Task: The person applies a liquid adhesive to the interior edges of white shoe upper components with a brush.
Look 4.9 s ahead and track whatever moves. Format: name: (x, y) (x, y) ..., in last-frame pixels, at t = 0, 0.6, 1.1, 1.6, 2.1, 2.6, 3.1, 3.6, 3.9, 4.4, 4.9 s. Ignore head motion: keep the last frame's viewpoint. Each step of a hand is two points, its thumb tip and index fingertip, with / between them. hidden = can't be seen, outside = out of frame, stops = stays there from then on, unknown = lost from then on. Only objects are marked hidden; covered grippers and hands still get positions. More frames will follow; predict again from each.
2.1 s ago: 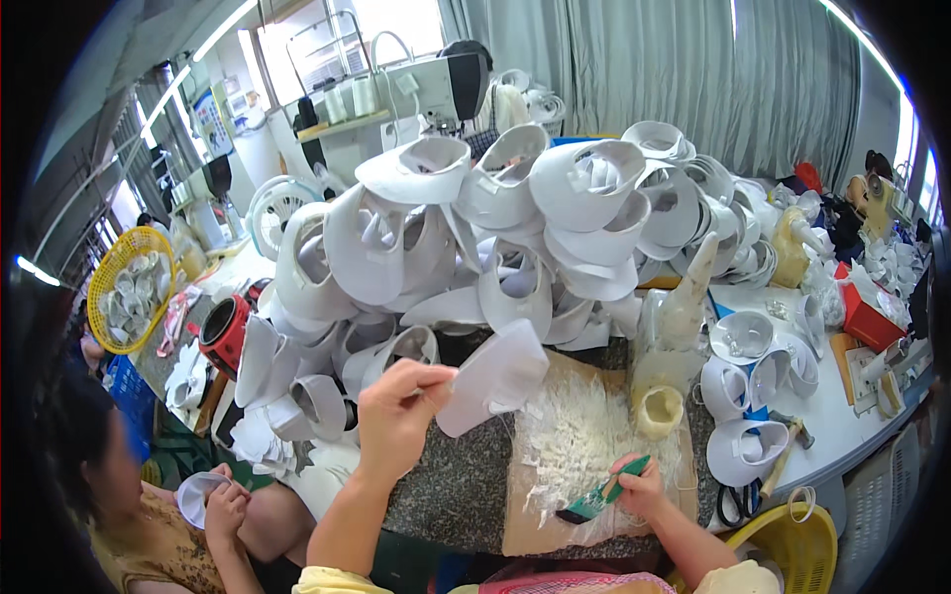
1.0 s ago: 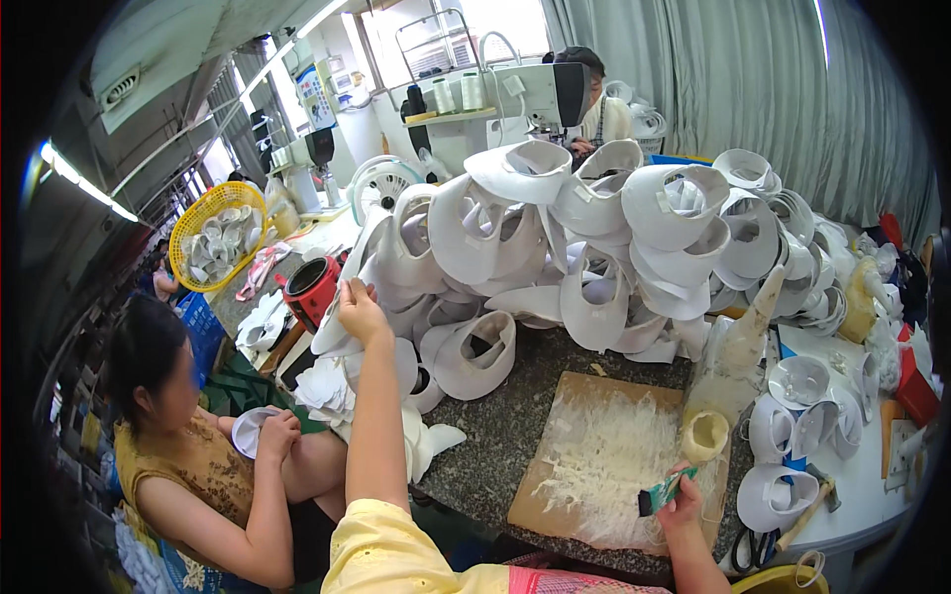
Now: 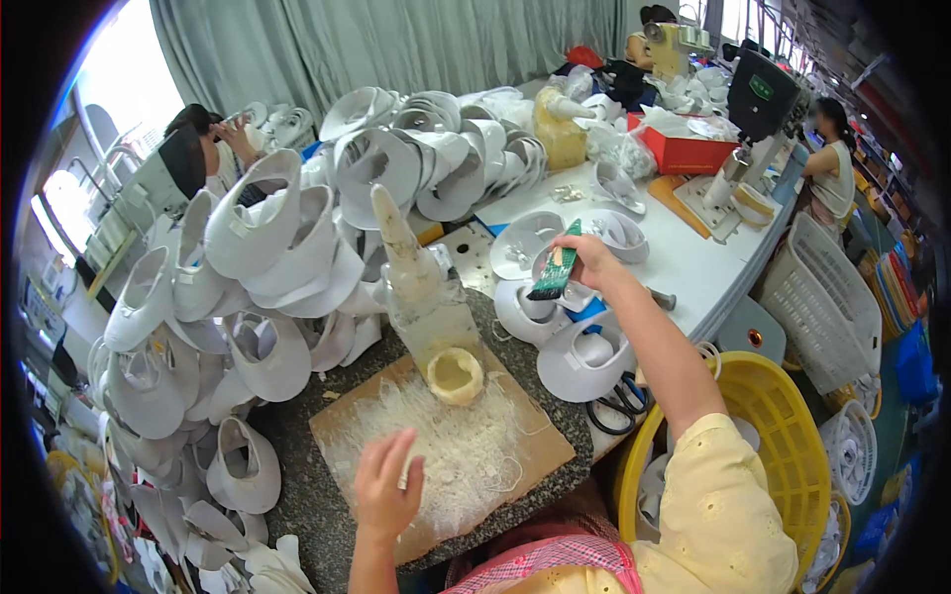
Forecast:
green glue brush: (556, 267) (626, 239) (592, 392) (537, 404) (494, 346) (477, 350) (392, 451) (361, 420) (435, 418) (477, 367) (453, 414)
white shoe upper: (576, 282) (584, 226) (496, 420) (447, 447) (301, 475) (334, 482) (375, 474) (383, 474) (380, 474) (329, 462) (362, 462)
left hand: (416, 459)/(410, 433) (414, 481)/(407, 460) (482, 461)/(481, 426) (479, 509)/(456, 449) (351, 493)/(315, 497) (353, 530)/(336, 518) (398, 521)/(382, 504) (408, 522)/(391, 507) (392, 522)/(382, 513) (344, 510)/(332, 496) (391, 494)/(370, 466)
right hand: (555, 243)/(553, 245) (599, 220)/(588, 220) (569, 404)/(524, 420) (522, 408)/(469, 423) (490, 356)/(481, 343) (486, 341)/(475, 335) (403, 440)/(391, 438) (373, 413)/(360, 413) (441, 398)/(432, 396) (494, 368)/(482, 361) (472, 403)/(462, 397)

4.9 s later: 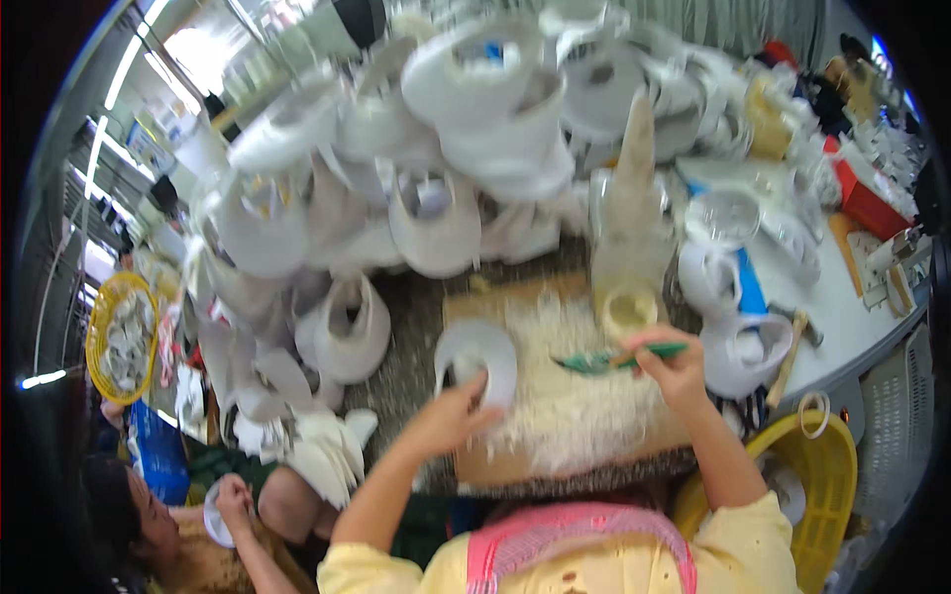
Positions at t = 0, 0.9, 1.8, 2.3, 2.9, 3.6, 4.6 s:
green glue brush: (612, 358) (521, 345) (648, 363) (564, 362) (561, 370) (529, 426) (538, 432)
white shoe upper: (475, 368) (462, 379) (481, 397) (495, 407) (510, 393) (485, 392) (494, 386)
left hand: (497, 413)/(484, 375) (389, 388)/(457, 365) (487, 404)/(486, 368) (391, 385)/(482, 364) (417, 357)/(499, 346) (430, 424)/(433, 420) (466, 424)/(467, 399)
right hand: (636, 355)/(629, 344) (535, 344)/(526, 332) (661, 350)/(656, 342) (572, 384)/(570, 373) (572, 384)/(570, 375) (550, 444)/(537, 440) (536, 431)/(531, 430)

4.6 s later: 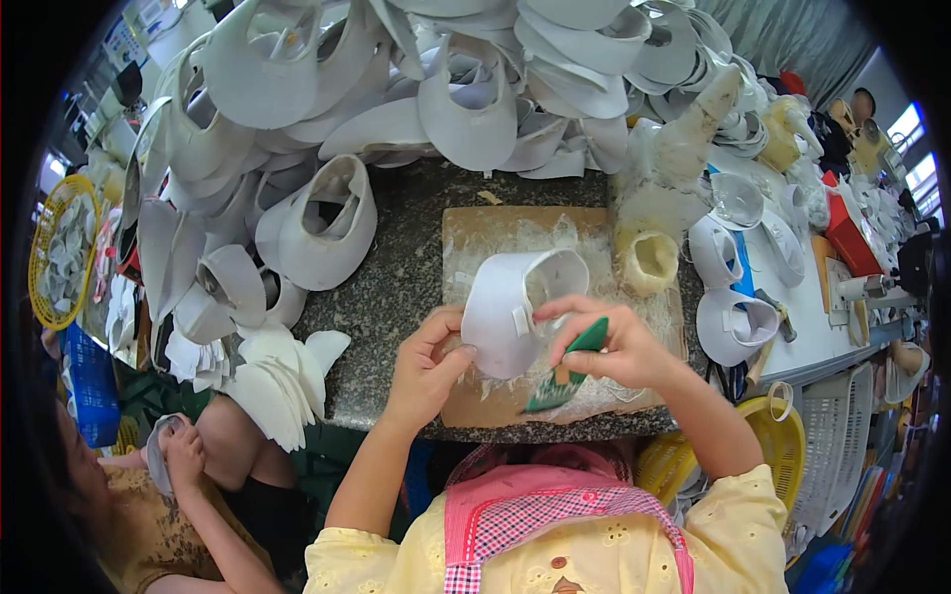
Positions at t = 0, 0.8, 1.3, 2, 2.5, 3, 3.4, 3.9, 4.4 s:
green glue brush: (568, 368) (715, 284) (570, 294) (706, 310) (582, 280) (578, 307) (493, 344) (509, 342) (527, 328)
white shoe upper: (517, 309) (509, 293) (520, 276) (500, 238) (553, 296) (504, 312) stops
left hand: (470, 352)/(476, 321) (442, 331)/(462, 297) (484, 270)/(512, 251) (505, 340)/(524, 305) (557, 383)/(556, 361) (480, 388)/(495, 363) (476, 397)/(485, 374) (476, 400)/(485, 380) (478, 386)/(482, 372)
right hand: (565, 366)/(560, 364) (736, 283)/(734, 275) (577, 313)/(570, 305) (720, 291)/(715, 284) (584, 276)/(585, 267) (586, 294)/(583, 287) (526, 345)/(506, 344) (539, 352)/(526, 351) (551, 336)/(539, 332)

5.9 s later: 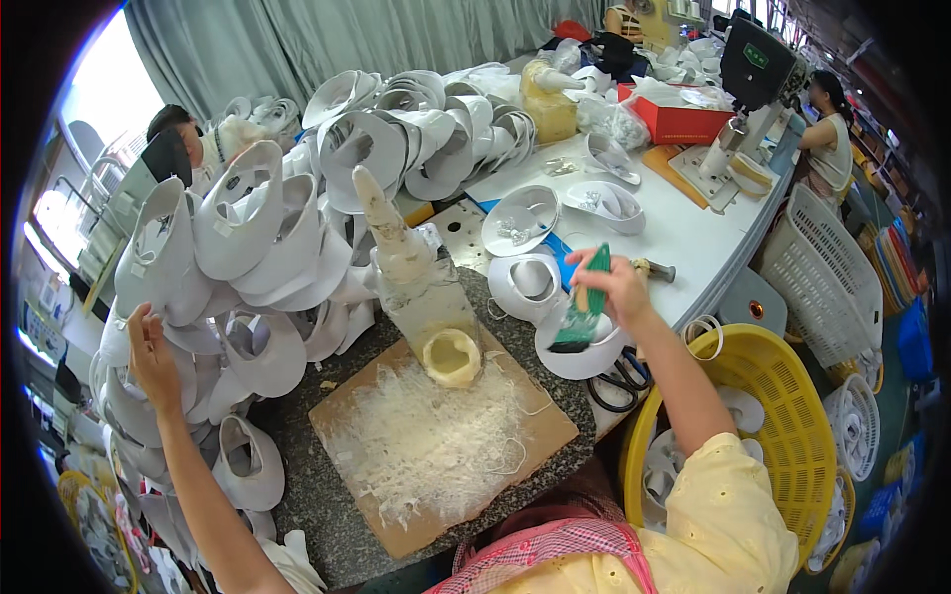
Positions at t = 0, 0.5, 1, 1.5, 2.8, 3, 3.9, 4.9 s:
green glue brush: (584, 304) (589, 207) (657, 261) (626, 274) (585, 371) (570, 391) (591, 416) (462, 487)
white shoe upper: (580, 342) (580, 342) (620, 331) (381, 390) (530, 332) (507, 381) (294, 383) (401, 430)
white shoe upper: (525, 285) (546, 260) (583, 265) (598, 288) (543, 312) (529, 318) (497, 348) (497, 348)
white shoe upper: (520, 220) (532, 189) (584, 189) (592, 222) (527, 270) (512, 282) stops
left hand: (152, 314)/(145, 303) (338, 423)/(333, 415) (596, 371)/(576, 319) (312, 452)/(327, 393) (353, 491)/(352, 480) (410, 415)/(423, 392) (269, 448)/(265, 425) (417, 495)/(390, 475)
right hand: (583, 274)/(574, 269) (568, 186)/(568, 191) (648, 218)/(638, 229) (609, 249)/(619, 254) (561, 349)/(538, 320) (540, 373)/(519, 348) (574, 444)/(542, 400) (426, 473)/(415, 448)

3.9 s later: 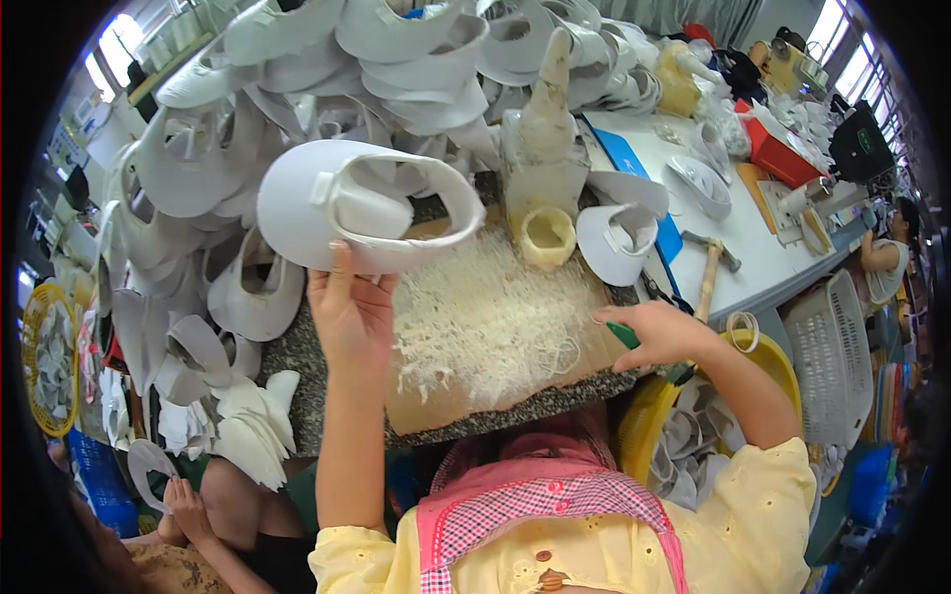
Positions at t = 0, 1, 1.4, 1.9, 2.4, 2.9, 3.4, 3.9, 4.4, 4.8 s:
green glue brush: (646, 350) (530, 366) (535, 351) (611, 233) (602, 220) (499, 321) (443, 284) (594, 228) (456, 272) (431, 341)
white shoe upper: (369, 205) (450, 297) (439, 331) (391, 337) (332, 316) (420, 344) (419, 344) (385, 333) (395, 319) (370, 325)
left hand: (335, 247)/(336, 224) (474, 361)/(456, 329) (451, 392)/(425, 338) (407, 391)/(381, 361) (370, 355)/(348, 346) (426, 396)/(411, 377) (423, 396)/(420, 378) (394, 358)/(386, 337) (329, 316)/(404, 309) (296, 327)/(373, 299)
right hand: (624, 370)/(605, 320) (503, 337)/(487, 311) (521, 345)/(476, 313) (619, 206)/(606, 213) (597, 225)/(595, 215) (513, 319)/(504, 309) (457, 278)/(447, 269) (597, 230)/(594, 222) (483, 270)/(479, 256) (452, 342)/(446, 341)

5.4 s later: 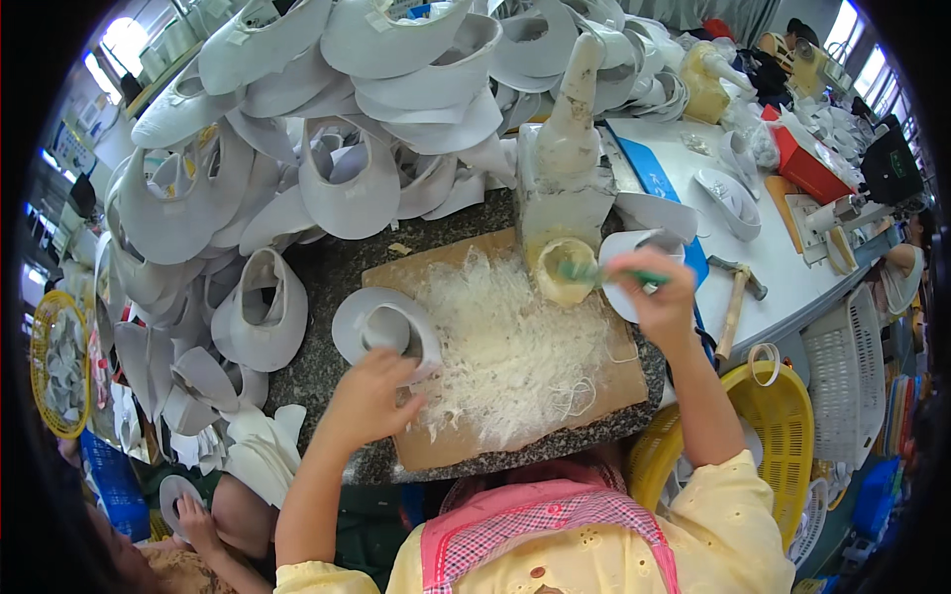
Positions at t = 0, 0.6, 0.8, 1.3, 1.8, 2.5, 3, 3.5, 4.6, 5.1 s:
green glue brush: (609, 275) (477, 416) (462, 399) (502, 367) (489, 372) (420, 378) (493, 384) (637, 295) (615, 271) (612, 295)
white shoe upper: (386, 336) (426, 378) (411, 379) (420, 367) (403, 363) (415, 340) (442, 338) (420, 324) (352, 327) (378, 339)
left hand: (418, 391)/(418, 359) (303, 363)/(399, 327) (297, 364)/(398, 327) (391, 342)/(436, 318) (345, 388)/(334, 378) (369, 386)/(373, 374) (416, 385)/(426, 356) (390, 362)/(383, 332) (316, 382)/(311, 354) (316, 388)/(315, 353)
right hand: (617, 273)/(614, 265) (492, 419)/(484, 421) (485, 402)/(476, 405) (510, 379)/(505, 372) (507, 396)/(493, 392) (449, 386)/(434, 393) (495, 377)/(490, 369) (650, 273)/(643, 265) (638, 268)/(632, 253) (638, 288)/(631, 277)

